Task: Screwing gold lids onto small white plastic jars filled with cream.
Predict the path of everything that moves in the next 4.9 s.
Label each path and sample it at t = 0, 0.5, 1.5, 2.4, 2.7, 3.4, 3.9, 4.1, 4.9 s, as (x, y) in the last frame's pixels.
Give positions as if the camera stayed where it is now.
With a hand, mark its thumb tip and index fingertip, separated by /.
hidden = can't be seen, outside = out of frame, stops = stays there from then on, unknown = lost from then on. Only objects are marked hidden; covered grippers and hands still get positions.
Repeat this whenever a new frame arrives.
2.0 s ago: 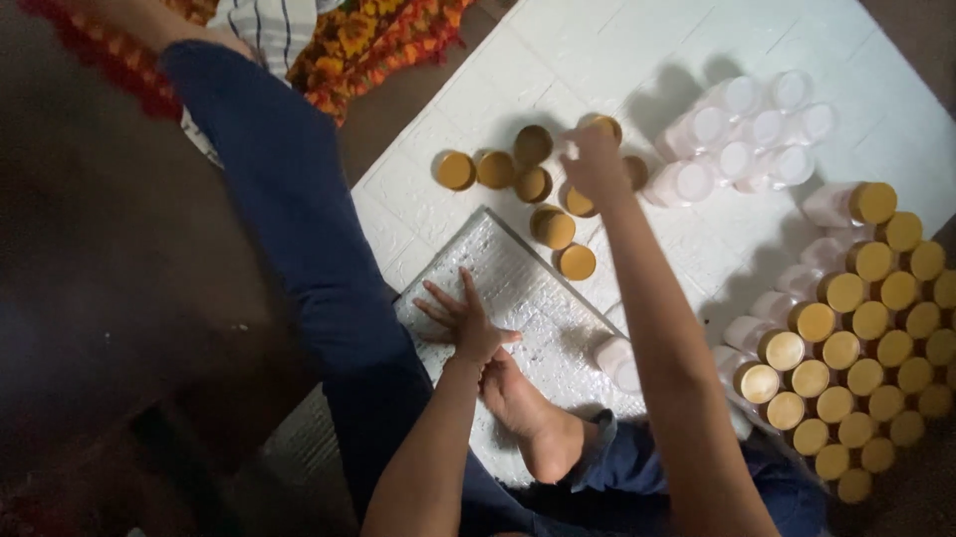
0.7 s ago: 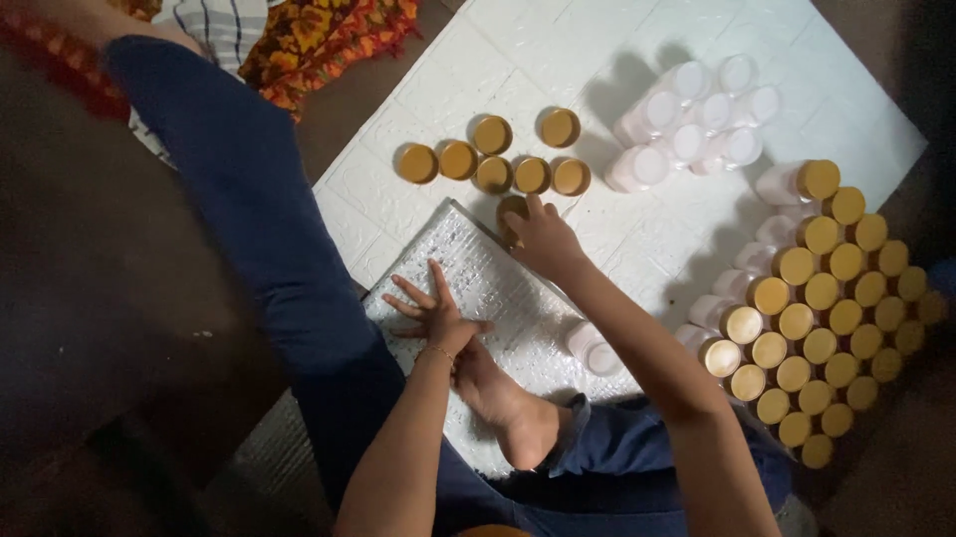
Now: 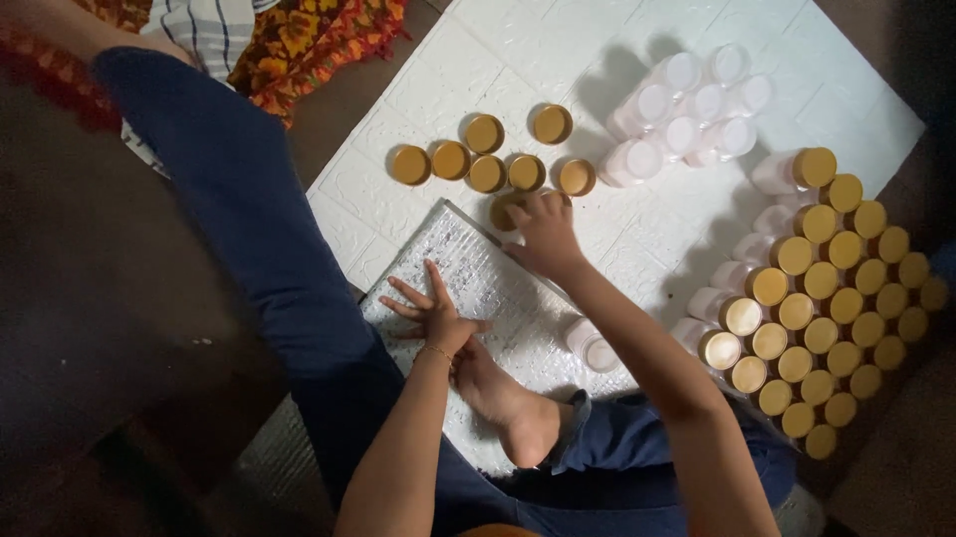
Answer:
gold jar lid: (550, 201) (554, 200) (554, 200) (586, 246) (624, 304) (566, 340) (566, 325) (568, 324) (590, 352)
left hand: (489, 319)/(424, 259) (489, 322)/(422, 261) (489, 320)/(424, 258) (484, 318)/(422, 255) (478, 317)/(413, 253) (563, 327)/(552, 296) (563, 313)/(555, 301) (565, 312)/(556, 300) (555, 362)/(573, 317)
right hand: (505, 247)/(509, 207) (493, 239)/(512, 210) (532, 244)/(537, 246) (581, 262)/(581, 256) (607, 320)/(619, 307) (577, 328)/(575, 314) (569, 321)/(575, 307) (570, 323)/(578, 310) (567, 364)/(593, 350)

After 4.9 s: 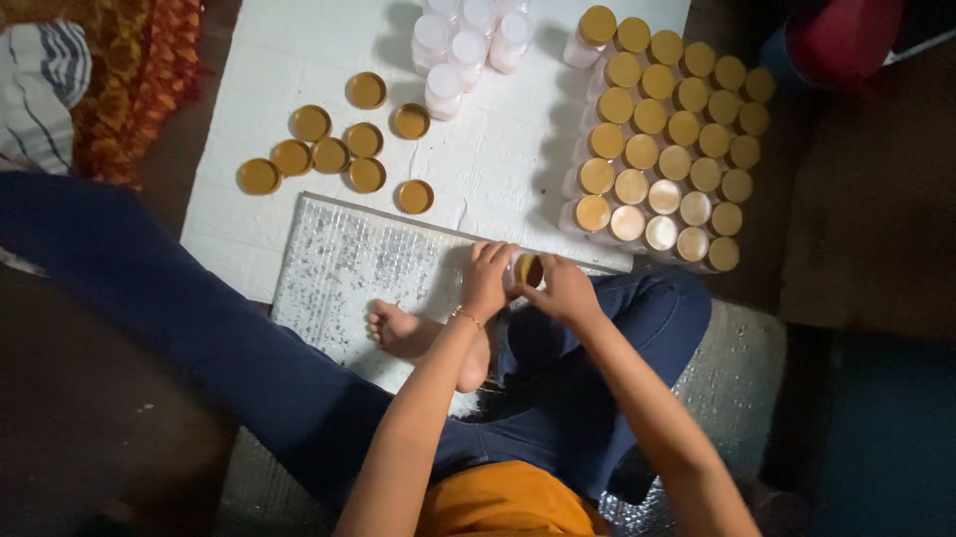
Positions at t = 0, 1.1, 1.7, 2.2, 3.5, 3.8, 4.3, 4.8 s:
small white plastic jar: (511, 273) (508, 268) (498, 271) (503, 266) (557, 103) (585, 68) (597, 53) (617, 48)
gold jar lid: (529, 270) hidden (510, 269) hidden (558, 83) (585, 48) (599, 33) (623, 27)
left hand: (524, 296)/(518, 249) (508, 274)/(509, 248) (510, 287)/(506, 264) (511, 266)/(500, 245) (558, 85)/(546, 82) (584, 49)/(571, 49) (602, 34)/(579, 36) outside
right hand: (517, 291)/(541, 269) (515, 250)/(531, 253) (497, 275)/(514, 254) (504, 251)/(523, 253) (546, 260)/(533, 257) (544, 257)/(535, 257) stops

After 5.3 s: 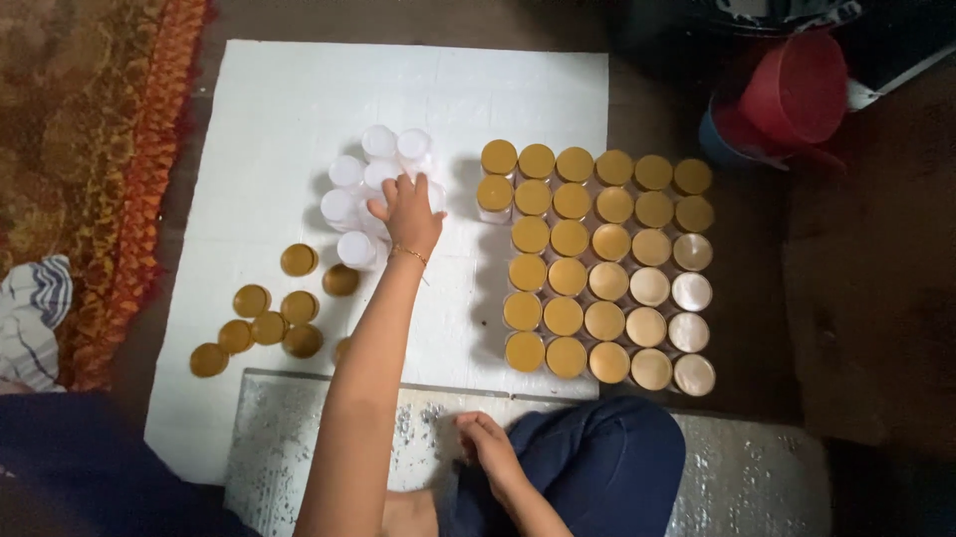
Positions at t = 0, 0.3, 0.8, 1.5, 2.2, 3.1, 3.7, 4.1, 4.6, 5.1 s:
small white plastic jar: (427, 197) (435, 270) (429, 432) (424, 431) stops
gold jar lid: (208, 359) (208, 359) (208, 359) (208, 359) (208, 359) (208, 359) (223, 370) (266, 361) stops
gold jar lid: (235, 336) (235, 336) (235, 336) (235, 336) (235, 336) (235, 336) (265, 333) (289, 331) hidden hidden
gold jar lid: (251, 300) (251, 300) (251, 300) (251, 300) (311, 319) hidden hidden hidden hidden hidden
gold jar lid: (299, 307) (299, 307) (299, 307) (328, 311) (332, 266) (291, 302) (281, 306) (281, 306) (281, 306) hidden
left hand: (441, 215)/(425, 184) (449, 287)/(428, 255) (451, 479)/(420, 406) (386, 456)/(311, 440) (384, 453)/(305, 437) (376, 452)/(301, 434) stops
right hand: (466, 426)/(457, 426) (470, 429)/(459, 427) (486, 425)/(481, 419) (303, 367)/(308, 300) (330, 308)/(343, 279) (321, 348)/(299, 298) (252, 382)/(240, 370) (306, 324)/(317, 314) (352, 295)/(339, 285) (246, 332)/(254, 307)

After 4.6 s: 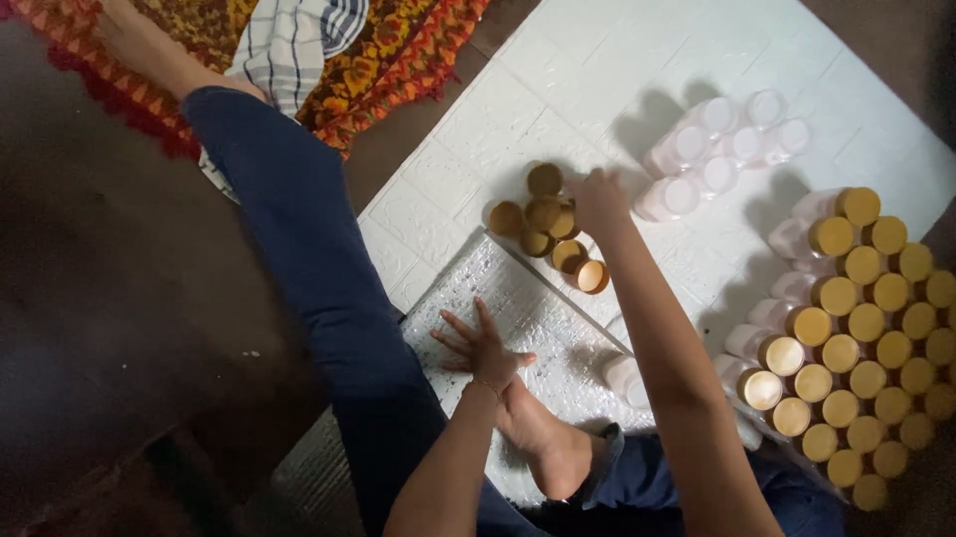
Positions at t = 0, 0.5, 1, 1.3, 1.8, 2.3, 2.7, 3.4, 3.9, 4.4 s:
small white plastic jar: (626, 379) (626, 379) (626, 379) (626, 379) (612, 402) (636, 417) (659, 437) (650, 431) (640, 412) (604, 399)
left hand: (531, 356)/(472, 298) (527, 352)/(469, 296) (504, 331)/(458, 299) (515, 337)/(492, 320) (606, 405)/(609, 358) (614, 409)/(636, 380) (627, 437)/(649, 405) (622, 424)/(645, 394) (616, 416)/(627, 380) (593, 397)/(592, 369)
right hand: (580, 206)/(569, 186) (522, 188)/(540, 169) (659, 351)/(655, 323) (647, 402)/(673, 368) (625, 419)/(641, 381) (630, 423)/(643, 386) (651, 443)/(671, 412) (663, 415)/(670, 431) (634, 422)/(656, 400) (629, 400)/(634, 385)

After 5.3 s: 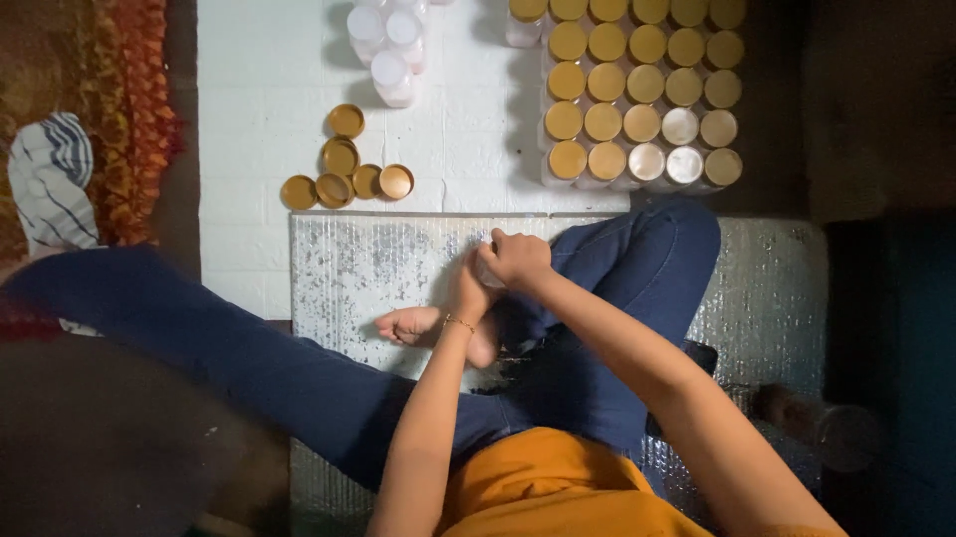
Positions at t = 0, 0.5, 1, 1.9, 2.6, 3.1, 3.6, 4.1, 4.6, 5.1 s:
small white plastic jar: (488, 268) (452, 235) (480, 125) (517, 49) (523, 40) stops
small white plastic jar: (393, 78) (393, 78) (393, 78) (393, 78) (393, 78) (388, 63) (467, 164) (491, 233) (510, 227) (510, 227)
gold jar lid: (333, 189) (333, 189) (333, 189) (333, 189) (333, 189) (333, 189) (333, 189) (333, 189) (333, 189) (354, 167)
left hand: (509, 285)/(483, 251) (481, 240)/(431, 215) (483, 108)/(454, 108) (522, 43)/(499, 57) (531, 20)/(492, 17) (418, 73)/(360, 49) (484, 181)/(460, 146) (482, 250)/(502, 210) (442, 257)/(372, 240) (453, 256)/(381, 235)
right hand: (481, 245)/(503, 250) (535, 208)/(525, 216) (503, 218)/(499, 227) (499, 217)/(497, 224) (496, 218)/(492, 227) (498, 220)/(492, 228) (521, 196)/(521, 212) (544, 188)/(535, 200) (530, 165)/(535, 163) (351, 191)/(355, 128)

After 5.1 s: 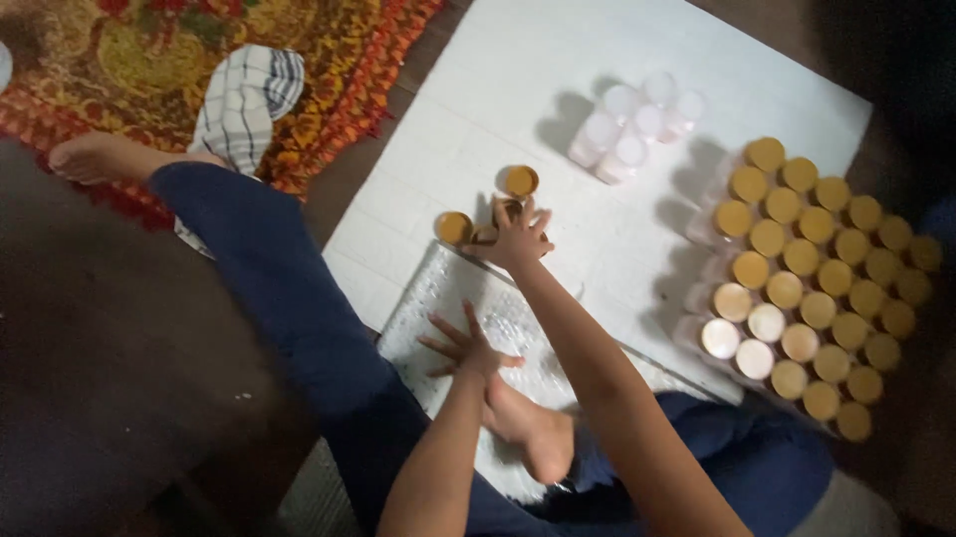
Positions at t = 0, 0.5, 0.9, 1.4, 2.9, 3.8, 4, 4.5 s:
gold jar lid: (518, 180) (518, 180) (518, 180) (516, 163) (505, 213) stops
left hand: (521, 359)/(464, 302) (525, 353)/(460, 303) (522, 348)/(459, 298) (516, 346)/(460, 293) (518, 338)/(456, 294) (520, 348)/(464, 295) (508, 326)/(466, 294) (571, 385)/(569, 331)
right hand: (464, 251)/(496, 200) (526, 231)/(525, 205) (524, 304)/(526, 238) (522, 206)/(533, 171) (537, 261)/(533, 226) (541, 271)/(559, 254) (591, 271)/(591, 273) (671, 352)/(654, 342)

